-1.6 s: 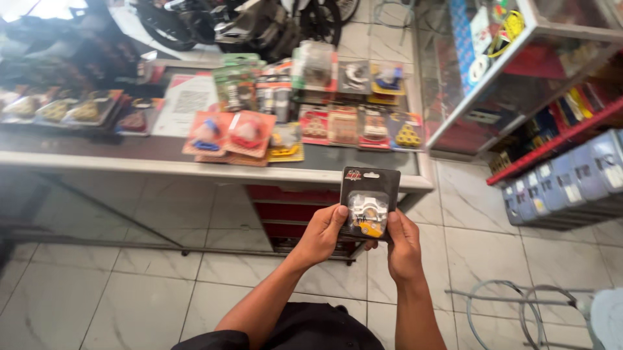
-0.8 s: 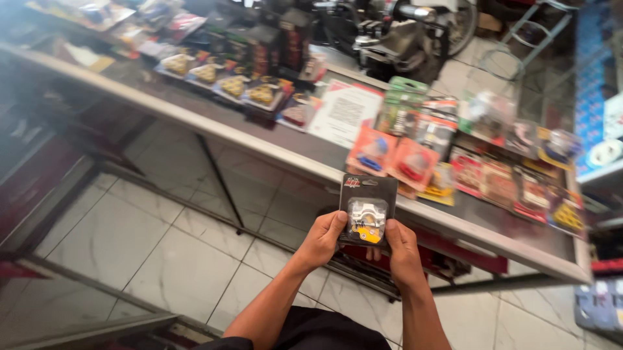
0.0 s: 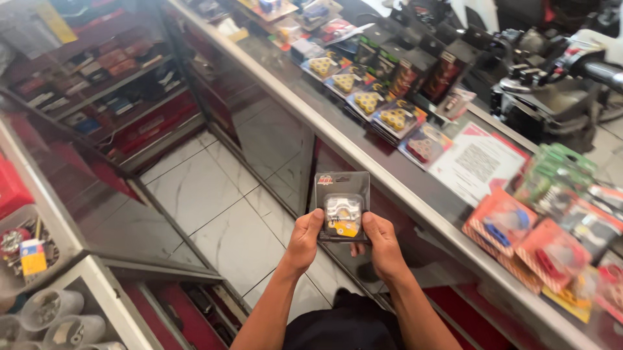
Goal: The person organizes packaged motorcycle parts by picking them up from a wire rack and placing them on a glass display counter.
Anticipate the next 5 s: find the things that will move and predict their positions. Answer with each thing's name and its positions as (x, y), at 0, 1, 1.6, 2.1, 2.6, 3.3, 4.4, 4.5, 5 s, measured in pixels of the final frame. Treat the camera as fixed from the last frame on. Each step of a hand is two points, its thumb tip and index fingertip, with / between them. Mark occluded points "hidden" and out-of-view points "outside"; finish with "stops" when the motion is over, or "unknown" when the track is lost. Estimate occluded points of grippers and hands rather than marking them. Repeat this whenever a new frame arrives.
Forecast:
gray blister pack with silver and yellow motorcycle part: (343, 207) (300, 141) (205, 98) (165, 79) (146, 44) outside outside outside outside
left hand: (317, 211)/(338, 224) (281, 150)/(304, 165) (189, 101)/(195, 112) (147, 83)/(158, 87) (131, 49)/(139, 56) outside/(149, 1) outside outside outside
right hand: (368, 214)/(352, 233) (322, 135)/(310, 154) (224, 97)/(218, 114) (181, 77)/(177, 93) (159, 41)/(156, 50) outside outside outside outside

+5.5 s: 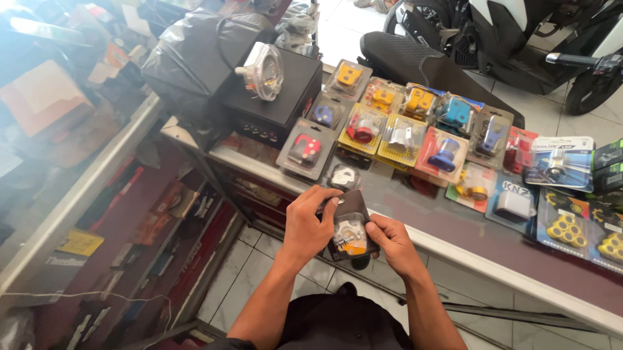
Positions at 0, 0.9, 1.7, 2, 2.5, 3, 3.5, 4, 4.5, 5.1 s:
gray blister pack with silver and yellow motorcycle part: (349, 227) (356, 189) (370, 180) (361, 177) (348, 177) (347, 174) (345, 170) stops
left hand: (336, 198)/(339, 191) (343, 165)/(353, 143) (341, 201)/(343, 165) (333, 197)/(336, 166) (326, 196)/(326, 169) (324, 193)/(318, 179) (320, 188)/(314, 184) (321, 187)/(314, 185) (322, 188)/(316, 185) (323, 191)/(319, 182)
right hand: (370, 224)/(360, 236) (377, 195)/(365, 199) (393, 190)/(378, 191) (376, 191)/(366, 190) (363, 190)/(362, 191) (359, 191)/(365, 187) (352, 193)/(363, 182) stops

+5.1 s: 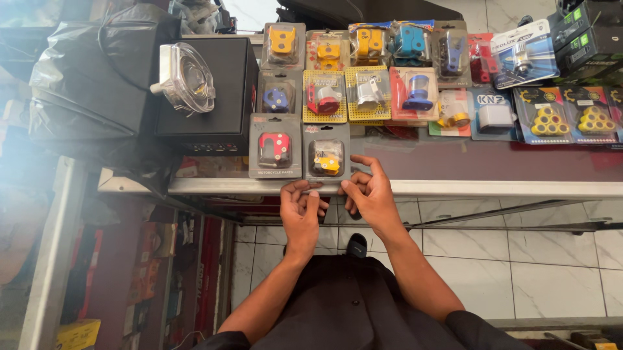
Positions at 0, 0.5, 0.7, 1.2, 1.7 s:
left hand: (316, 192)/(307, 183) (320, 199)/(315, 193) (321, 202)/(321, 196) (328, 221)/(332, 212) (426, 245)/(438, 234)
right hand: (343, 182)/(351, 159) (350, 181)/(352, 162) (352, 181)/(355, 162) (352, 212)/(352, 200) (460, 243)/(461, 230)

